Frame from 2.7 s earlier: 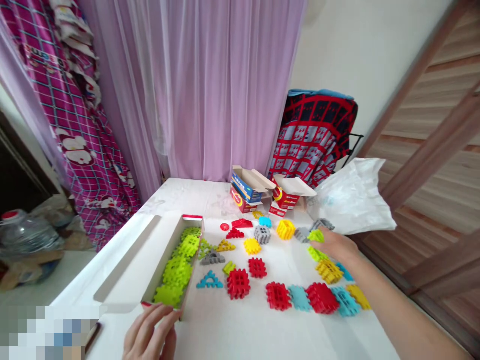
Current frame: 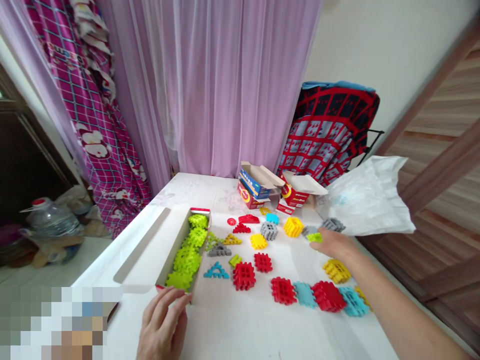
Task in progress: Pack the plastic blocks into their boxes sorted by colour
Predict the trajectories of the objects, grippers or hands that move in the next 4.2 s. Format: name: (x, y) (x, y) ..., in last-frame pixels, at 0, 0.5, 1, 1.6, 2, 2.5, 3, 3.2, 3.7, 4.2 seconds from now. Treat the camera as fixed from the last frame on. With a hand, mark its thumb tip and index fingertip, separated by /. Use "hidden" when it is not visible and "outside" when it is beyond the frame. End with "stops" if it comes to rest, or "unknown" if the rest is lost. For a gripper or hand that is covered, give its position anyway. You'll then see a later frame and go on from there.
lime green plastic block: (315, 238) (195, 236) (193, 238) (189, 241) stops
right hand: (312, 243)/(316, 237) (197, 248)/(197, 228) (192, 249)/(193, 232) (173, 276)/(174, 254) (201, 246)/(198, 251) (193, 250)/(186, 252) (205, 236)/(206, 240) (205, 235)/(207, 240) (195, 224)/(200, 219) (196, 227)/(199, 228)

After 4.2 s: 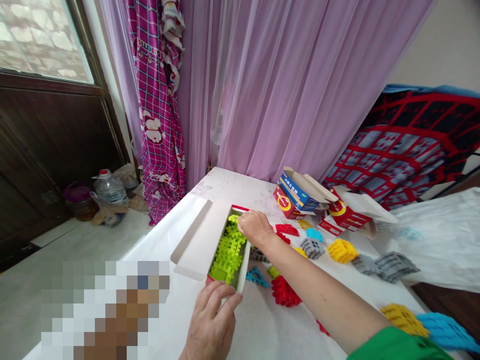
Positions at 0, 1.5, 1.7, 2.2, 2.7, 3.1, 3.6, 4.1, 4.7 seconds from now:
right hand: (241, 223)/(242, 225) (261, 239)/(254, 241) (253, 233)/(247, 237) (252, 238)/(249, 243) (248, 238)/(239, 240) (247, 225)/(237, 227) (247, 232)/(238, 236) (247, 242)/(238, 235) (237, 241)/(234, 231)

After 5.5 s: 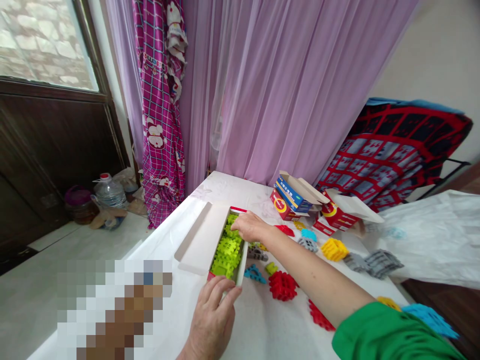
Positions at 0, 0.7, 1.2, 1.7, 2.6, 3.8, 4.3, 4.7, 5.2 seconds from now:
left hand: (222, 299)/(240, 290) (222, 298)/(240, 290) (222, 299)/(239, 291) (222, 299)/(240, 291) (221, 300)/(239, 290) (206, 288)/(205, 282) (191, 254)/(191, 250) (192, 254)/(189, 248) (239, 282)/(237, 270)
right hand: (240, 231)/(232, 233) (239, 226)/(237, 228) (230, 233)/(230, 234) (229, 252)/(229, 244) (233, 234)/(233, 235) (256, 235)/(252, 236) (246, 263)/(242, 253) (255, 291)/(247, 275) (253, 308)/(241, 299)

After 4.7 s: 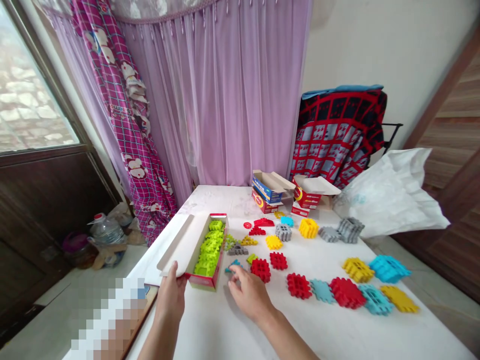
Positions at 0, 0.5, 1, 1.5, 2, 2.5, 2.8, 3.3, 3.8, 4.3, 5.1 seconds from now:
red cardboard box with white lid: (209, 251) (210, 248) (200, 247) (193, 246) (187, 259) stops
lime green triangular plastic piece: (230, 241) (230, 241) (230, 241) (230, 241) (230, 241) (236, 238) (239, 237) (245, 234) (196, 246) (189, 252) (199, 246)
left hand: (175, 265)/(174, 261) (215, 277)/(214, 267) (173, 266)/(177, 269) (196, 255)/(192, 250) (186, 268)/(185, 268) (181, 275)/(182, 269) (173, 269)/(176, 264) (170, 274)/(174, 266) (167, 272)/(168, 264) stops
right hand: (233, 283)/(227, 271) (236, 299)/(226, 294) (237, 300)/(225, 300) (236, 294)/(225, 283) (240, 293)/(229, 291) (238, 257)/(233, 251) (237, 255)/(234, 249) (251, 230)/(251, 232) (201, 245)/(201, 248) (192, 250)/(192, 252) (203, 242)/(202, 244)

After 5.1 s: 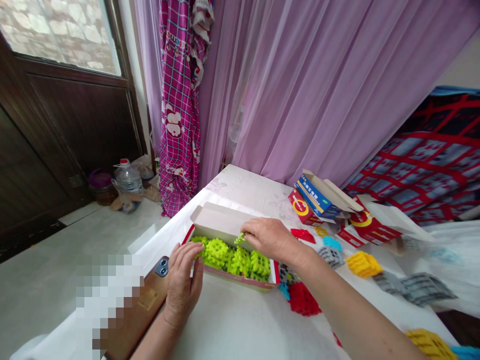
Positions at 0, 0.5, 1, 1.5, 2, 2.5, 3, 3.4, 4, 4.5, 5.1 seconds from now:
lime green triangular plastic piece: (240, 240) (246, 251) (240, 252) (244, 257) (240, 257) (262, 255) (240, 251) (238, 253) (232, 253) (231, 252) (246, 265)
right hand: (247, 238)/(243, 239) (251, 251)/(249, 254) (244, 252)/(241, 254) (248, 256)/(247, 259) (245, 255)/(244, 257) (269, 250)/(265, 253) (244, 250)/(241, 252) (243, 250)/(240, 252) (236, 248)/(235, 253) (233, 247)/(234, 251) (251, 262)/(251, 267)

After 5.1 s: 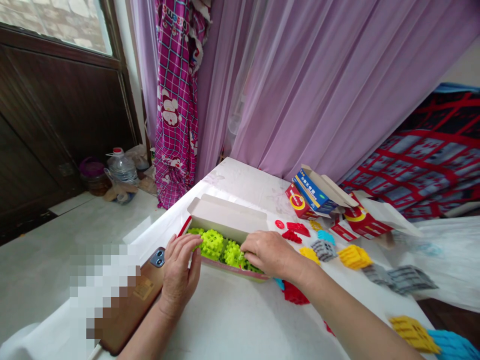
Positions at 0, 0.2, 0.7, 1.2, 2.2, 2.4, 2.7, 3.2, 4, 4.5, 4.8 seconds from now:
lime green triangular plastic piece: (243, 256) (241, 249) (240, 239) (240, 238) (238, 237) (236, 235) (237, 237) (240, 241) (224, 237) (224, 237) (228, 234)
right hand: (248, 253)/(247, 258) (245, 248)/(244, 253) (244, 239)/(242, 243) (245, 236)/(242, 240) (242, 232)/(241, 237) (241, 230)/(237, 233) (241, 234)/(236, 236) (247, 238)/(241, 242) (226, 236)/(222, 236) (227, 236)/(223, 237) (232, 231)/(227, 232)

